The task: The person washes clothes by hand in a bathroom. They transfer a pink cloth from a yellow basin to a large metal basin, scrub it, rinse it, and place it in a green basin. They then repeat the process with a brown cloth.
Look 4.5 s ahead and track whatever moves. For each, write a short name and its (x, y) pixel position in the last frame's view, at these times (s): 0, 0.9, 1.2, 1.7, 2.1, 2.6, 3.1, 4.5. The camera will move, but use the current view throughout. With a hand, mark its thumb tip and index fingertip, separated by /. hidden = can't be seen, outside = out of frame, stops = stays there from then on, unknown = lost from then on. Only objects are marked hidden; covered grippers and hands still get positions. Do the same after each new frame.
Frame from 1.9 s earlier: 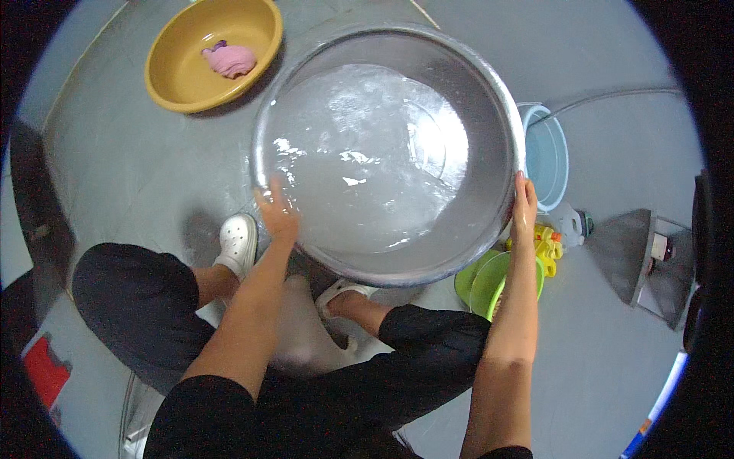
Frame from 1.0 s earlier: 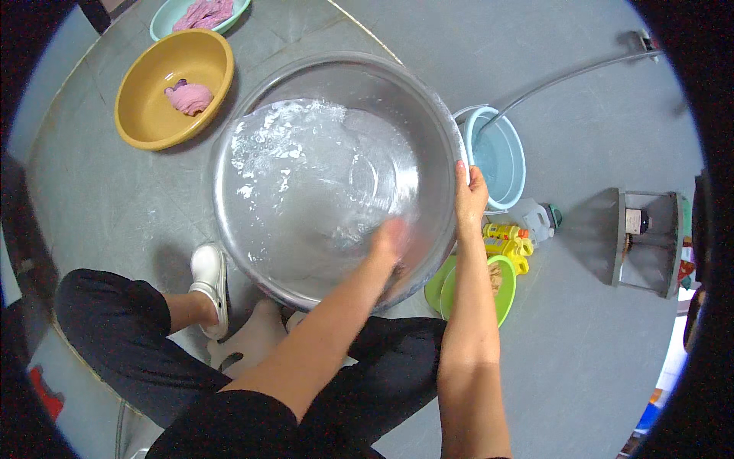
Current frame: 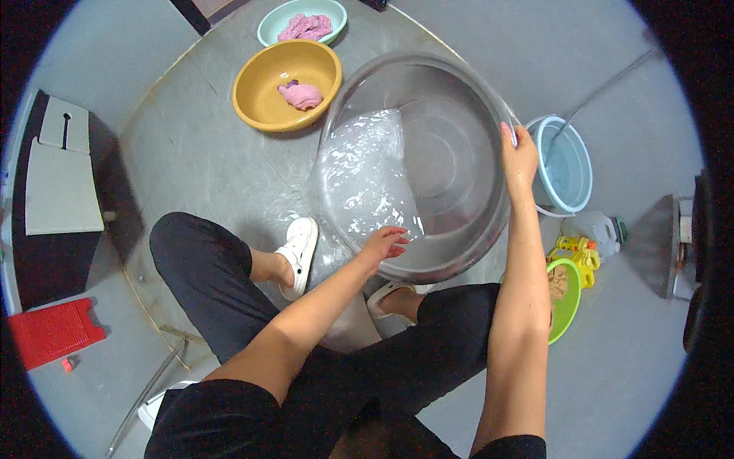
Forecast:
large metal basin: (415, 168) (388, 168) (388, 173) (355, 165) (337, 165) (337, 159) (415, 170) (419, 163)
left hand: (398, 234)/(403, 231) (451, 243)/(457, 208) (427, 231)/(431, 207) (322, 222)/(334, 176) (290, 214)/(304, 175) (288, 200)/(308, 156) (434, 230)/(449, 178) (401, 177)/(414, 157)
right hand: (503, 125)/(510, 133) (454, 130)/(464, 133) (431, 132)/(446, 133) (321, 183)/(305, 156) (304, 214)/(282, 164) (297, 197)/(276, 150) (505, 188)/(484, 170) (474, 195)/(483, 182)

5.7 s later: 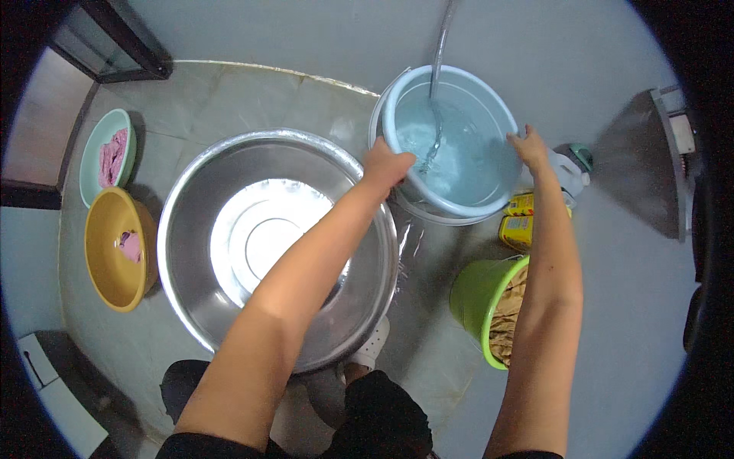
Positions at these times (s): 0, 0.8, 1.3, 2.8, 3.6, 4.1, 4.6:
light blue bucket: (450, 143) (444, 163) (442, 165) (421, 167) (412, 166) (407, 175) (432, 182)
metal shower hose: (437, 67) (437, 67) (437, 67) (383, 75) (325, 77) (313, 78) (349, 100)
left hand: (421, 157)/(399, 142) (386, 201)/(366, 190) (382, 216)/(372, 200) (401, 159)/(400, 147) (398, 176)/(401, 153) (388, 180)/(394, 158) (385, 186)/(395, 166)
right hand: (514, 137)/(531, 129) (505, 126)/(508, 128) (511, 135)/(509, 128) (464, 131)/(478, 126) (339, 228)/(351, 213) (313, 248)/(321, 236) (469, 195)/(479, 196)

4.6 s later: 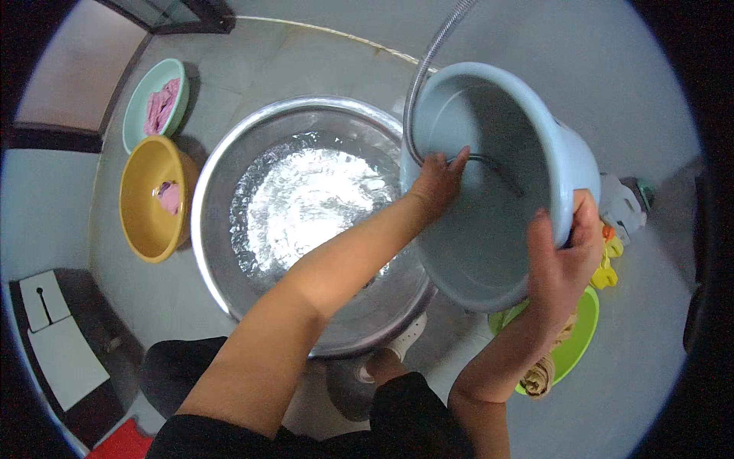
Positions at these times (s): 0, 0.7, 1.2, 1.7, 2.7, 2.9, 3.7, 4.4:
large metal basin: (315, 227) (315, 227) (315, 227) (319, 228) (302, 237) stops
light blue bucket: (495, 186) (496, 144) (514, 145) (514, 156) stops
mint green basin: (155, 104) (155, 104) (155, 104) (138, 109) (158, 113) (162, 169) stops
pink patterned cloth: (162, 106) (162, 106) (162, 106) (162, 106) (162, 106) (210, 113) (57, 187) (281, 223)
metal shower hose: (416, 80) (454, 85) (481, 69) (508, 54) stops
left hand: (440, 178)/(453, 158) (473, 186)/(486, 184) (283, 164)/(296, 145) (193, 129)/(174, 112) (199, 131)/(196, 121) (214, 141)/(209, 122) (26, 255)/(23, 229) (280, 245)/(292, 223)
right hand: (542, 214)/(552, 219) (573, 176)/(570, 169) (453, 163)/(468, 126) (389, 146)/(391, 113) (366, 152)/(373, 125) (359, 148)/(367, 123) (368, 166)/(372, 119) (314, 279)/(312, 252)

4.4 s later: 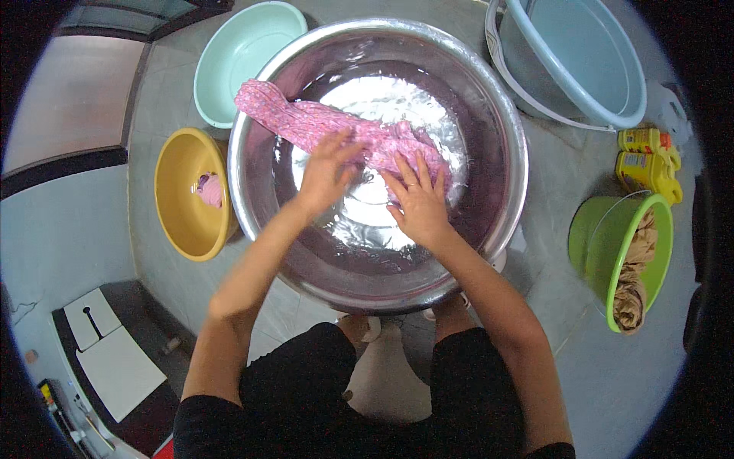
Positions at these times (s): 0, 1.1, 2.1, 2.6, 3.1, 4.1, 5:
pink patterned cloth: (356, 138) (378, 172) (375, 155) (383, 144) (397, 140) (408, 141) (398, 136)
left hand: (355, 170)/(366, 143) (329, 176)/(328, 150) (339, 191)/(340, 165) (347, 203)/(344, 174) (378, 176)/(368, 154) (342, 170)/(331, 150) (348, 176)/(340, 169)
right hand: (397, 205)/(392, 173) (424, 149)/(424, 121) (427, 194)/(424, 158) (423, 197)/(420, 156) (388, 150)/(369, 172) (425, 174)/(414, 179) (397, 177)/(395, 182)

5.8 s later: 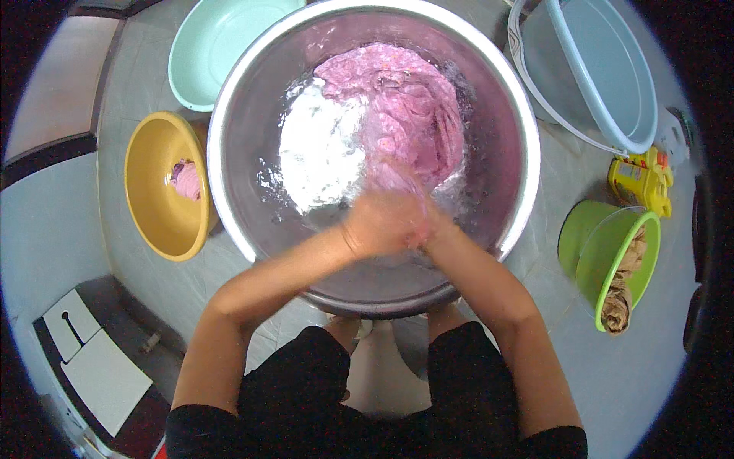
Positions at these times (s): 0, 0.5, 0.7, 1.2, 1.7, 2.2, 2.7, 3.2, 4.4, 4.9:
pink patterned cloth: (401, 120) (398, 129) (397, 128) (383, 129) (382, 127) (349, 155) (344, 160) (292, 246) (171, 219) (94, 255)
left hand: (412, 214)/(403, 208) (349, 216)/(353, 202) (330, 197)/(325, 179) (378, 211)/(366, 163) (405, 218)/(397, 200) (320, 153)/(310, 147) (316, 180)/(306, 151) (240, 284)/(237, 220) (94, 311)/(71, 279) (123, 282)/(117, 256)
right hand: (390, 159)/(368, 162) (392, 171)/(392, 175) (391, 176)/(383, 173) (345, 251)/(344, 228) (401, 138)/(384, 153) (373, 172)/(375, 169) (372, 186)/(388, 143) (385, 222)/(380, 195) (216, 207)/(212, 164) (96, 283)/(87, 222)

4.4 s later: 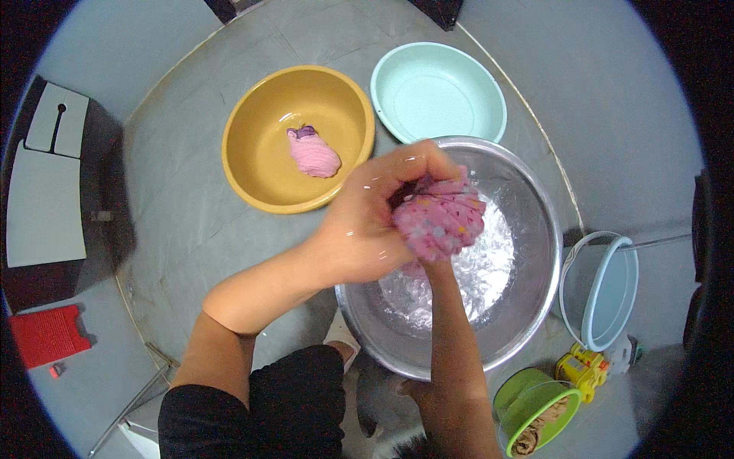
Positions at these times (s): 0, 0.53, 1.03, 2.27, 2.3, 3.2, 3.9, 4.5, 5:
mint green basin: (438, 95) (438, 95) (438, 95) (438, 95) (438, 95) (410, 104) (524, 265) (498, 238) (520, 205)
pink patterned cloth: (438, 218) (294, 132) (255, 150) (294, 187) (301, 188) (289, 214) (293, 200) (266, 201) (267, 182)
left hand: (434, 229)/(438, 185) (264, 176)/(279, 151) (205, 147)/(232, 133) (244, 144)/(250, 142) (239, 142)/(246, 140) (235, 167)/(250, 163) (246, 161)/(256, 153) (205, 175)/(217, 168) (200, 154)/(214, 141)
right hand: (392, 216)/(410, 189) (269, 152)/(311, 102) (271, 132)/(277, 112) (339, 208)/(331, 181) (358, 228)/(349, 201) (480, 98)/(482, 97) (558, 321)/(561, 315) (513, 300)/(520, 287) (536, 292)/(543, 269)

